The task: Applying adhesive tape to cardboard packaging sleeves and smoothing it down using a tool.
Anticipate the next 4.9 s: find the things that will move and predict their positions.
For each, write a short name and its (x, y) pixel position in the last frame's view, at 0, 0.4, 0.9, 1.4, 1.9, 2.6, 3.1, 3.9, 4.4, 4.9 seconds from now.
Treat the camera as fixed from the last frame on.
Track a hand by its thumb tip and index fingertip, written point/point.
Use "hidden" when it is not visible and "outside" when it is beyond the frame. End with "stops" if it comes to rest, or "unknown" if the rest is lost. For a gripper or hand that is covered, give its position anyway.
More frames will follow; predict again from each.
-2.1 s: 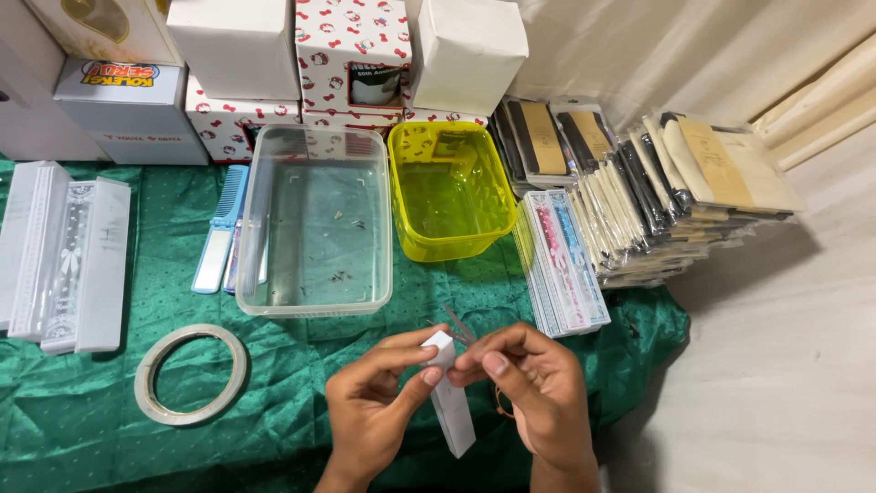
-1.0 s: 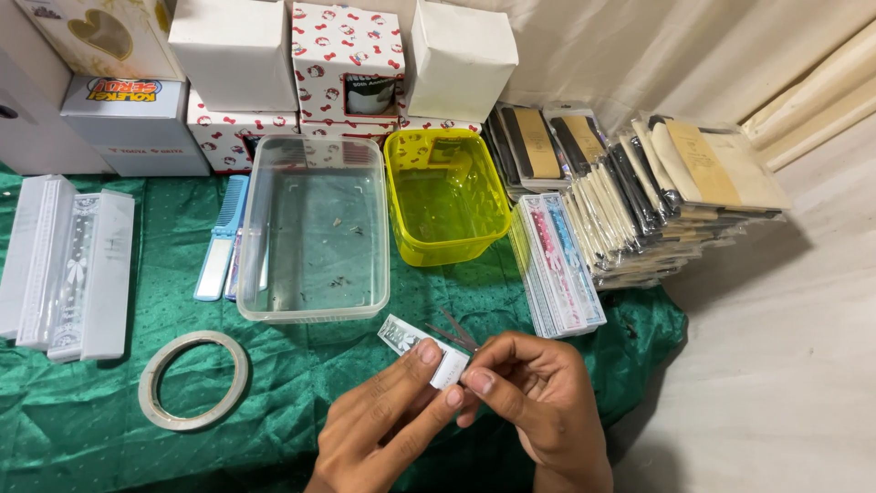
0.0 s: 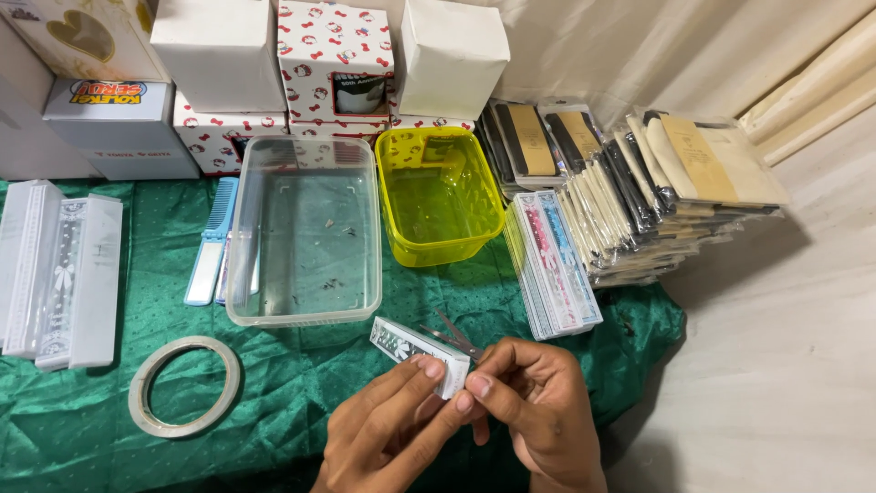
slim white box with black floral window: (419, 353) (422, 353) (429, 383) (437, 391) (441, 386) (442, 392) (437, 394) (426, 377) (448, 437) (434, 375)
left hand: (442, 395)/(466, 394) (460, 398)/(470, 389) (472, 418)/(463, 372) (477, 409)/(468, 379) (475, 405)/(468, 370) (480, 401)/(467, 376) (470, 413)/(461, 377) (453, 412)/(446, 348) (444, 377)/(452, 337) (364, 317)/(378, 296)
right hand: (472, 378)/(479, 397) (472, 383)/(476, 392) (469, 388)/(470, 397) (471, 391)/(475, 399) (474, 385)/(479, 395) (469, 388)/(482, 399) (462, 390)/(464, 396) (441, 369)/(435, 349) (471, 376)/(458, 363) (437, 404)/(418, 354)

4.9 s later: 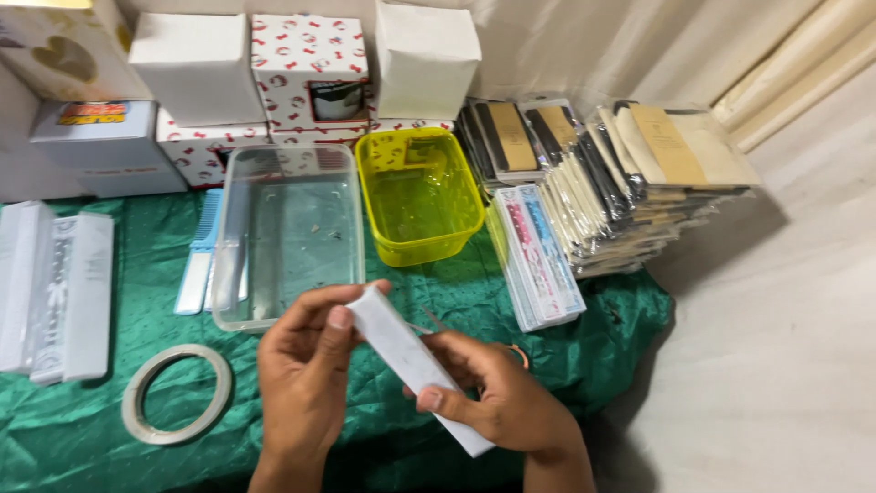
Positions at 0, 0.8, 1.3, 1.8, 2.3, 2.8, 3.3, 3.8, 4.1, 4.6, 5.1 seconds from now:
slim white box with black floral window: (418, 367) (432, 322) (432, 323) (573, 260) (557, 251) (557, 250) (556, 243) (510, 317) (506, 333) (538, 283) (565, 258)
left hand: (346, 313)/(361, 293) (379, 313)/(348, 273) (385, 324)/(345, 294) (438, 373)/(438, 334) (438, 374)/(437, 342) (438, 374)/(436, 343) (439, 374)/(437, 343) (469, 377)/(431, 295) (493, 367)/(473, 314) (520, 386)/(518, 338) (499, 392)/(500, 340)
right hand: (421, 395)/(405, 348) (459, 356)/(464, 324) (460, 358)/(469, 317) (574, 309)/(602, 268) (589, 274)/(584, 270) (562, 306)/(587, 279) (561, 295)/(582, 282) (567, 324)/(559, 293) (552, 323)/(537, 294) (536, 347)/(545, 308) (572, 304)/(587, 277)

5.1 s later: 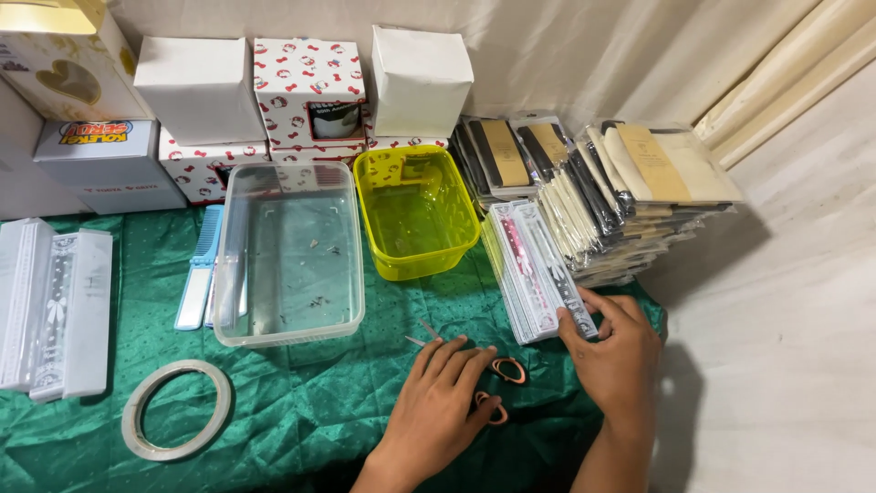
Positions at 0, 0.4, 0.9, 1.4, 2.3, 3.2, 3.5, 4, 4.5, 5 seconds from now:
slim white packaging box: (89, 312) (89, 312) (89, 312) (89, 312) (89, 312) (89, 312) (87, 311) (155, 323) (344, 393) (359, 386)
left hand: (495, 402)/(495, 351) (492, 400)/(494, 357) (493, 398)/(494, 358) (494, 397)/(494, 357) (495, 398)/(494, 359) (124, 416)/(81, 405) (113, 380)/(43, 362) (168, 408)/(122, 378) (310, 457)/(298, 410) (331, 432)/(314, 375)
right hand: (564, 314)/(578, 287) (559, 308)/(575, 291) (557, 308)/(577, 290) (557, 305)/(578, 296) (571, 331)/(565, 303) (383, 391)/(382, 379) (382, 383)/(383, 376) (386, 380)/(382, 368) (426, 324)/(436, 302) (435, 334)/(436, 324)

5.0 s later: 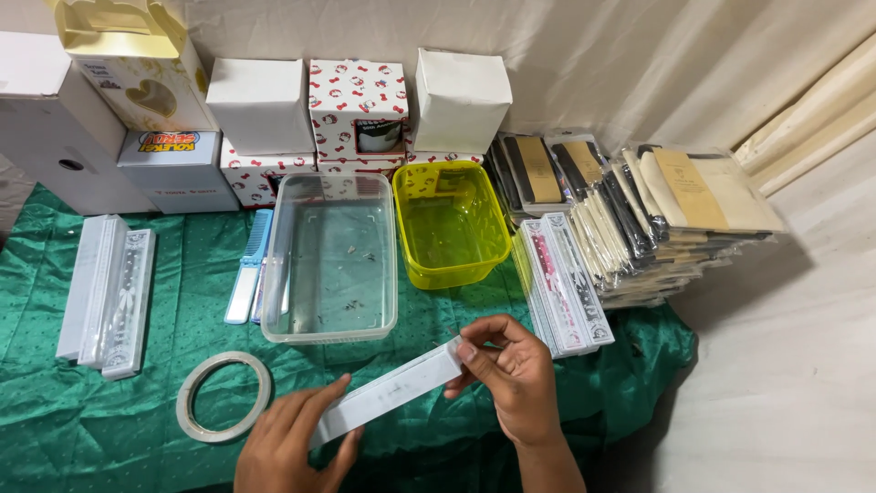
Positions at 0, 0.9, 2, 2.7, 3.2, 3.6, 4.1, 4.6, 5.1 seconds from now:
slim white packaging box: (387, 392) (347, 392) (344, 398) (365, 387) stops
blue folding comb with mirror: (250, 264) (250, 264) (250, 264) (250, 264) (250, 264) (249, 264) (203, 266) (448, 382) (543, 336)
left hand: (358, 433)/(345, 377) (432, 382)/(422, 355) (432, 388)/(418, 352) (442, 390)/(433, 347) (242, 340)/(216, 309) (243, 315)/(224, 315) (199, 334)/(184, 343) (398, 435)/(387, 434) (436, 383)/(431, 340)
right hand: (462, 347)/(463, 337) (438, 391)/(432, 373) (437, 397)/(428, 370) (445, 383)/(444, 375) (464, 358)/(461, 357) (459, 358)/(458, 360) (475, 353)/(469, 359) (481, 347)/(458, 367) (558, 319)/(553, 328)

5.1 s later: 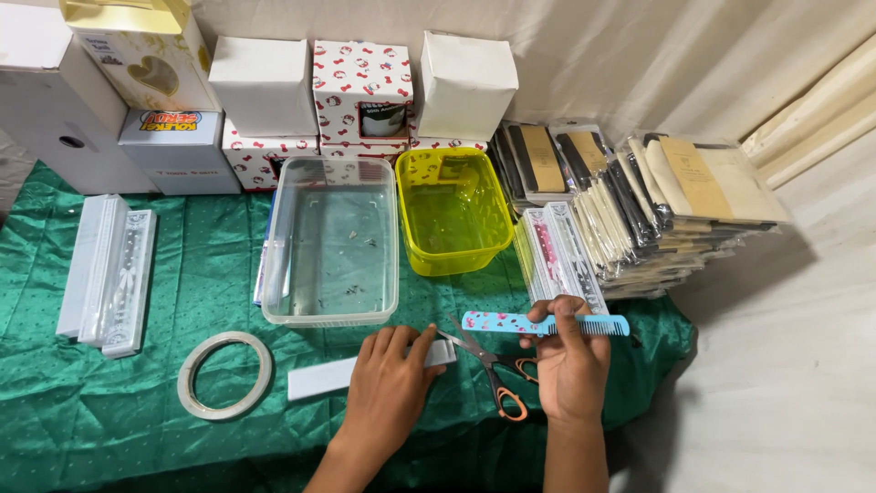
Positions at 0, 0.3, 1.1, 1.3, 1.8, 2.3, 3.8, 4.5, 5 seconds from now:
slim white packaging box: (370, 368) (369, 369) (368, 373) (365, 369) (364, 364) (361, 370) (376, 385) (384, 390) (383, 386)
blue folding comb with mirror: (545, 323) (543, 331) (531, 336) (532, 335) (542, 330) (537, 343) (510, 351) (489, 360) (485, 363)
left hand: (436, 369)/(432, 326) (438, 362)/(433, 329) (436, 370)/(430, 330) (432, 370)/(428, 326) (432, 371)/(428, 327) (434, 367)/(427, 329) (451, 377)/(445, 339) (461, 377)/(454, 344) (460, 376)/(455, 341)
right hand: (560, 306)/(555, 315) (551, 322)/(543, 315) (548, 334)/(542, 324) (552, 332)/(543, 326) (567, 320)/(555, 307) (559, 338)/(547, 332) (516, 347)/(509, 337) (499, 353)/(493, 344) (493, 360)/(493, 348)

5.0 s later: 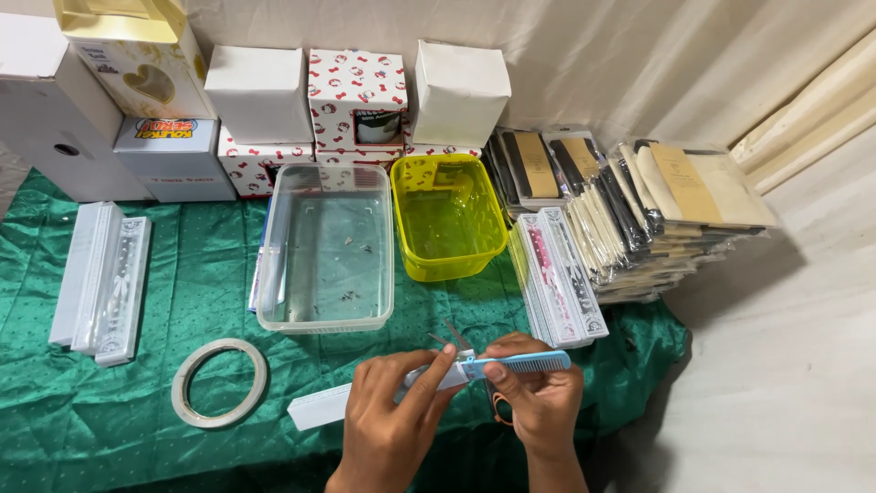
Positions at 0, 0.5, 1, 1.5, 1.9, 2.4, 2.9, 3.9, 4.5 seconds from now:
blue folding comb with mirror: (479, 368) (465, 365) (460, 377) (456, 369) (456, 368) (454, 376) (449, 378) (454, 360) hidden
right hand: (488, 365)/(488, 354) (517, 347)/(507, 334) (507, 366)/(500, 355) (529, 345)/(531, 345) (522, 353)/(537, 352) (507, 363)/(512, 358) (489, 382)/(474, 363) (480, 383)/(469, 356) (454, 403)/(456, 372)

